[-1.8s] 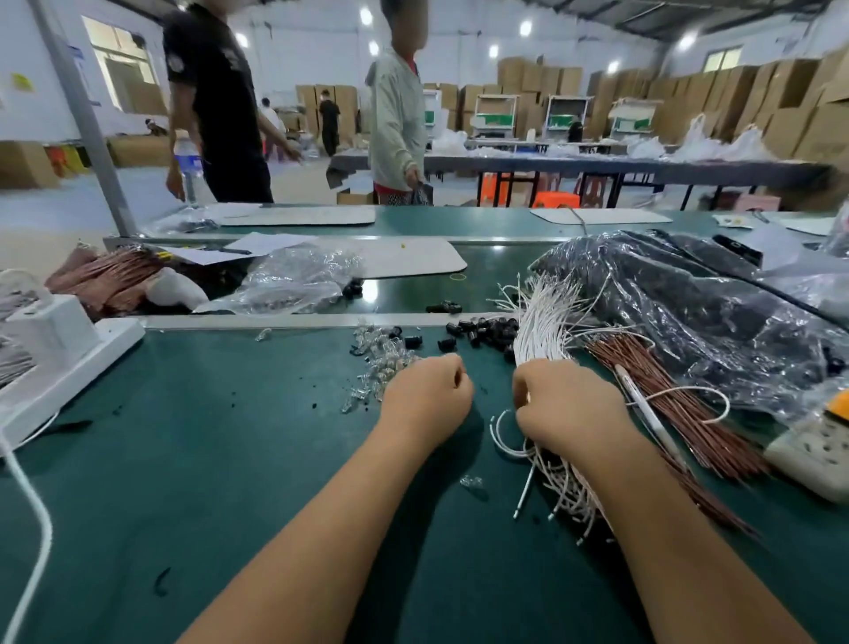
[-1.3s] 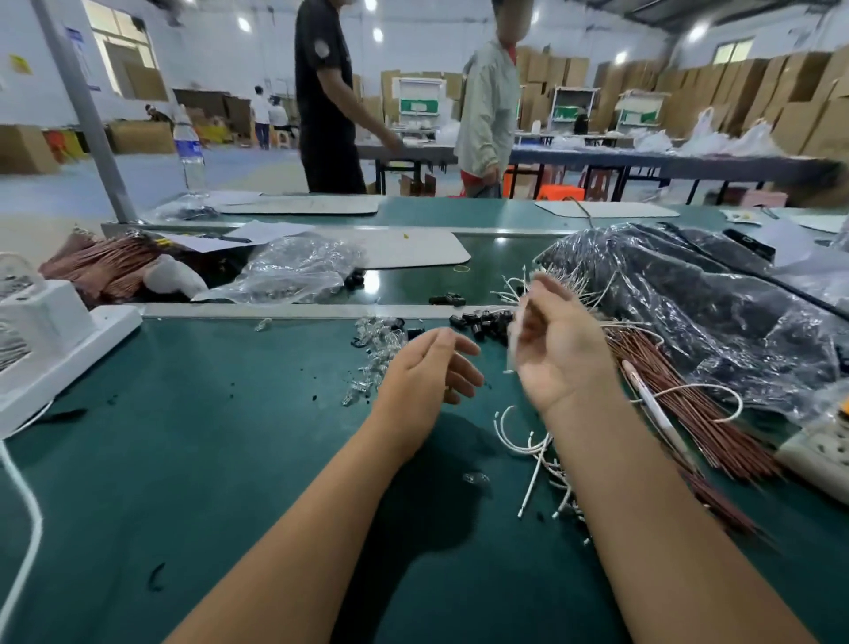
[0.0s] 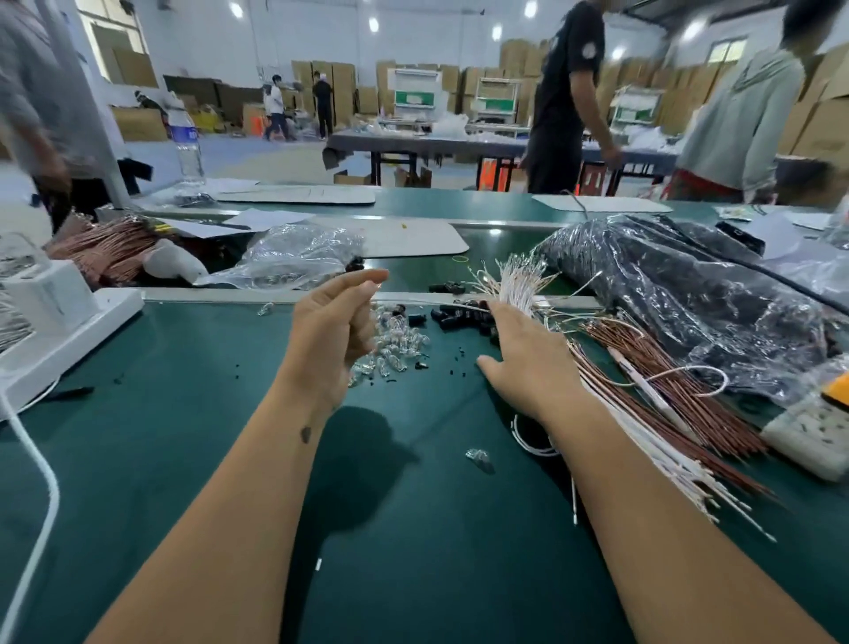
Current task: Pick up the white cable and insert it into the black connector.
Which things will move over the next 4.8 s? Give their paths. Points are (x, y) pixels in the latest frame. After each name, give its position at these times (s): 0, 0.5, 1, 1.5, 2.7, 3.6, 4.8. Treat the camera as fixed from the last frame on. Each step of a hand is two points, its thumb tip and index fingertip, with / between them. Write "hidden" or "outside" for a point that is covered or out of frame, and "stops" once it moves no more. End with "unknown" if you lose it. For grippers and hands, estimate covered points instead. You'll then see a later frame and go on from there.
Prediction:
white cable: (464, 307) (500, 314) (489, 303) (426, 334) (442, 342) hidden (438, 331)
left hand: (371, 289)/(386, 280) (405, 326)/(415, 334) (407, 323)/(411, 344) (425, 333)/(420, 345) (441, 349)/(428, 340) (407, 322)/(412, 332) (428, 343)/(421, 332)
right hand: (483, 351)/(493, 296) (540, 312)/(540, 310) (600, 245)/(580, 223) (441, 339)/(426, 334) (459, 341)/(441, 341) (494, 337)/(499, 328) (451, 320)/(442, 329)

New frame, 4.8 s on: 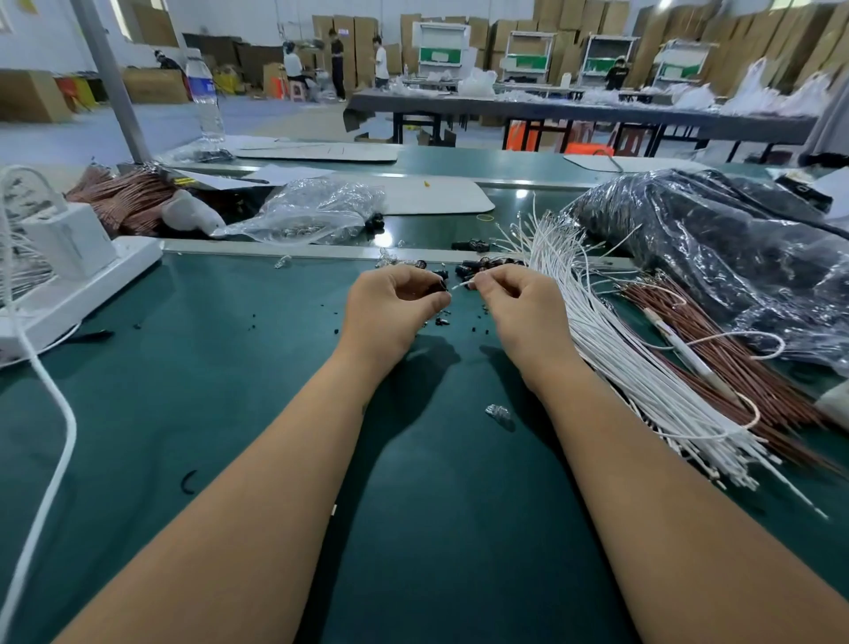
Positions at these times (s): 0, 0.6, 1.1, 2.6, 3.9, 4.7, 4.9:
white cable: (462, 284) (454, 293) (454, 292) (224, 315) (268, 354) (262, 367) (260, 371)
black connector: (436, 285) (433, 289) (440, 290) (474, 274) (426, 272) (447, 290) (448, 288)
left hand: (451, 296)/(444, 285) (444, 300)/(430, 283) (433, 294)/(429, 283) (318, 259)/(317, 247) (410, 268)/(415, 274) (429, 290)/(437, 290) (427, 290)/(436, 291)
right hand: (477, 273)/(466, 283) (465, 288)/(452, 288) (465, 293)/(451, 291) (477, 275)/(475, 274) (460, 286)/(459, 280) (462, 279)/(459, 285) (464, 276)/(460, 283)

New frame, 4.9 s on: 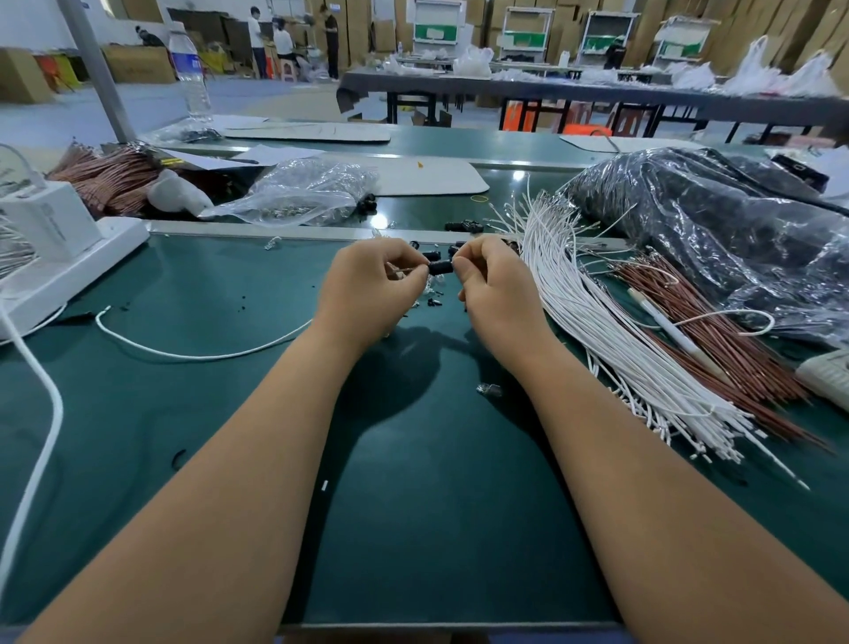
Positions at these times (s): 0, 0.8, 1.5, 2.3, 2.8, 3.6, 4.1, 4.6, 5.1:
white cable: (252, 351) (254, 352) (237, 398) (222, 400) (217, 412) (215, 409) (216, 411) (208, 423) (160, 468)
black connector: (440, 267) (444, 264) (451, 273) (445, 271) (426, 240) (436, 258) (437, 260) stops
brown cable: hidden hidden hidden (623, 226) (517, 239) (584, 232) (539, 226) (535, 256) (521, 253)
left hand: (420, 269)/(429, 270) (433, 270)/(439, 267) (437, 266)/(440, 274) (428, 262)/(433, 274) (406, 239)/(414, 244) (415, 259)/(423, 267) (418, 257)/(422, 267) (424, 252)/(430, 259) (419, 272)/(425, 275)
right hand: (457, 255)/(453, 262) (451, 259)/(447, 262) (656, 300)/(689, 297) (616, 201)/(615, 192) (505, 244)/(507, 234) (517, 243)/(512, 241) (493, 245)/(489, 244) (457, 251)/(455, 255) (443, 260)/(448, 262)

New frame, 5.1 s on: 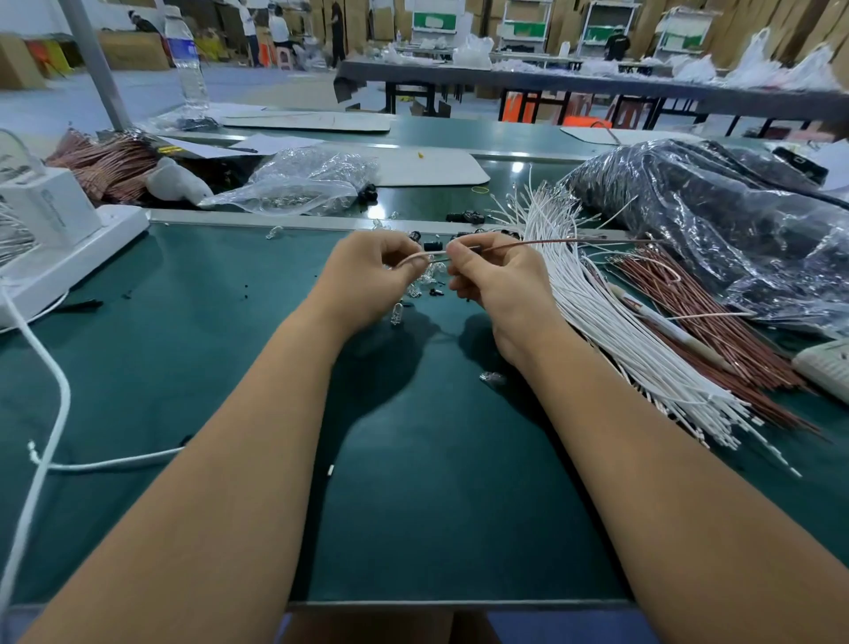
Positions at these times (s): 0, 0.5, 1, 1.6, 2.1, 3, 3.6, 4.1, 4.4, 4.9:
white cable: (166, 453) (197, 436) (145, 489) (125, 514) (125, 514) (135, 511) (128, 513) (106, 524) stops
black connector: (446, 252) (453, 248) (450, 243) (449, 248) (450, 251) (456, 253) (449, 256) (398, 235) (410, 241) (435, 262)
brown cable: (524, 243) (458, 252) (324, 286) (320, 298) (321, 306) (323, 312) (309, 325) (280, 343) (276, 343) (280, 338)
small clear bulb: (492, 378) (492, 378) (492, 378) (492, 378) (492, 378) (492, 378) (492, 378) (492, 378) (454, 332) (456, 263)
left hand: (422, 261)/(428, 264) (434, 251)/(449, 239) (422, 240)/(426, 243) (433, 252)/(427, 260) (432, 256)/(428, 263) (441, 258)/(433, 267) (431, 259)/(436, 262) (383, 242)/(388, 251) (399, 248)/(402, 256) (423, 267)/(426, 274)
right hand: (446, 249)/(451, 251) (453, 252)/(460, 249) (484, 217)/(473, 246) (483, 235)/(471, 249) (474, 235)/(469, 244) (471, 247)/(473, 255) (456, 250)/(467, 263) (461, 374)/(479, 351) (460, 337)/(451, 328) (460, 252)/(463, 246)

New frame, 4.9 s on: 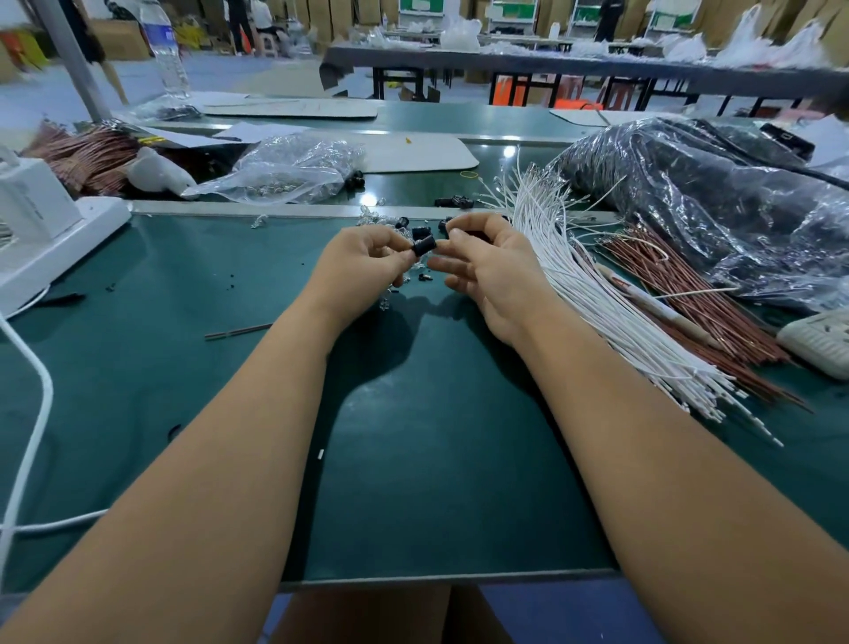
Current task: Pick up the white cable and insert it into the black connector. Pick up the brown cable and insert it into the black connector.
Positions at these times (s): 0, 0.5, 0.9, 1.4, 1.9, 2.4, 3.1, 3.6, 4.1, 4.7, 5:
white cable: (96, 514) (96, 513) (91, 514) (78, 519) (72, 520) (74, 519) (104, 505) (295, 361) (71, 519) (219, 375) (219, 375)
black connector: (423, 246) (427, 251) (436, 255) (439, 261) (437, 254) (439, 255) (444, 242) (464, 222) (262, 222) stops
brown cable: (269, 325) (271, 325) (272, 324) (278, 321) (268, 326) (273, 326) (280, 331) (405, 225) (172, 299) (183, 285) (183, 285)
small clear bulb: (443, 244) hidden hidden hidden hidden (422, 277) (396, 336) (396, 336) (396, 336) hidden hidden
left hand: (411, 251)/(414, 258) (412, 256)/(419, 260) (425, 261)/(425, 268) (428, 267)/(424, 279) (426, 259)/(425, 274) (430, 259)/(427, 276) (433, 248)/(436, 264) (383, 238)/(397, 254) (243, 253)/(228, 233) (402, 260)/(418, 253) (407, 260)/(422, 259)
right hand: (448, 235)/(450, 228) (441, 242)/(442, 243) (451, 237)/(452, 251) (450, 243)/(455, 258) (449, 240)/(451, 254) (449, 240)/(452, 253) (458, 223)/(452, 237) (486, 217)/(496, 217) (349, 327)/(380, 314) (520, 238)/(519, 240) (557, 263)/(549, 267)

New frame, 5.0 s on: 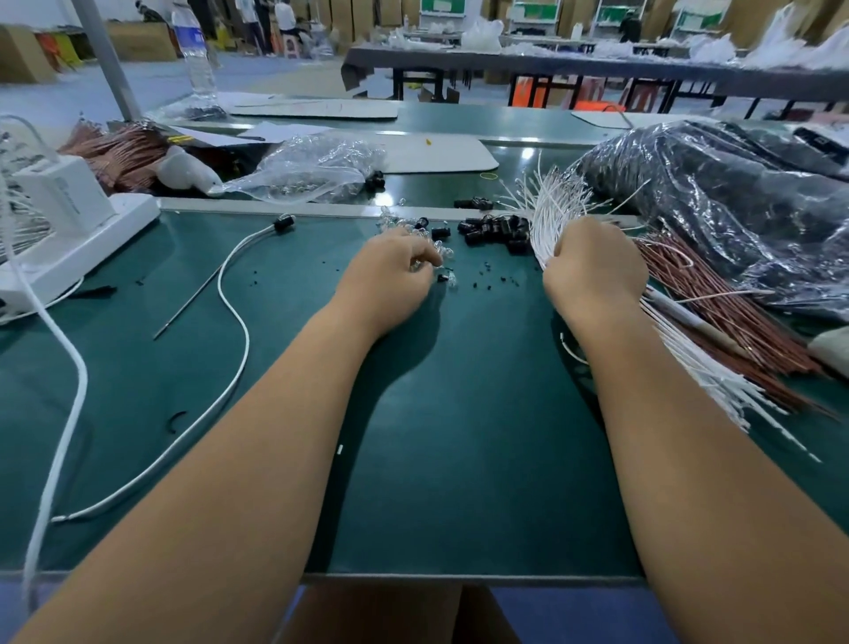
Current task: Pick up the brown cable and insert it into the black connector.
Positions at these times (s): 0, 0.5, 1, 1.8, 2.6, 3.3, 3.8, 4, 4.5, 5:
white cable: hidden (525, 278) (460, 292) (444, 209) (480, 194) (483, 185) (500, 185) (508, 215) (555, 202) (556, 207)
black connector: hidden hidden hidden hidden hidden (469, 268) (453, 275) (446, 258) (432, 241) (439, 238)
left hand: (426, 261)/(441, 261) (467, 240)/(494, 241) (467, 245)/(489, 265) (437, 194)/(457, 205) (395, 214)/(418, 224) (458, 265)/(469, 232) (470, 275)/(465, 261) (465, 255)/(453, 250) (442, 252)/(434, 237) (452, 253)/(442, 234)
right hand: (578, 267)/(569, 271) (521, 218)/(518, 201) (552, 189)/(586, 175) (444, 260)/(436, 274) (488, 212)/(476, 227) (511, 220)/(493, 235) (499, 208)/(484, 220) (492, 216)/(485, 217) (480, 209)/(469, 229) (468, 217)/(462, 223)

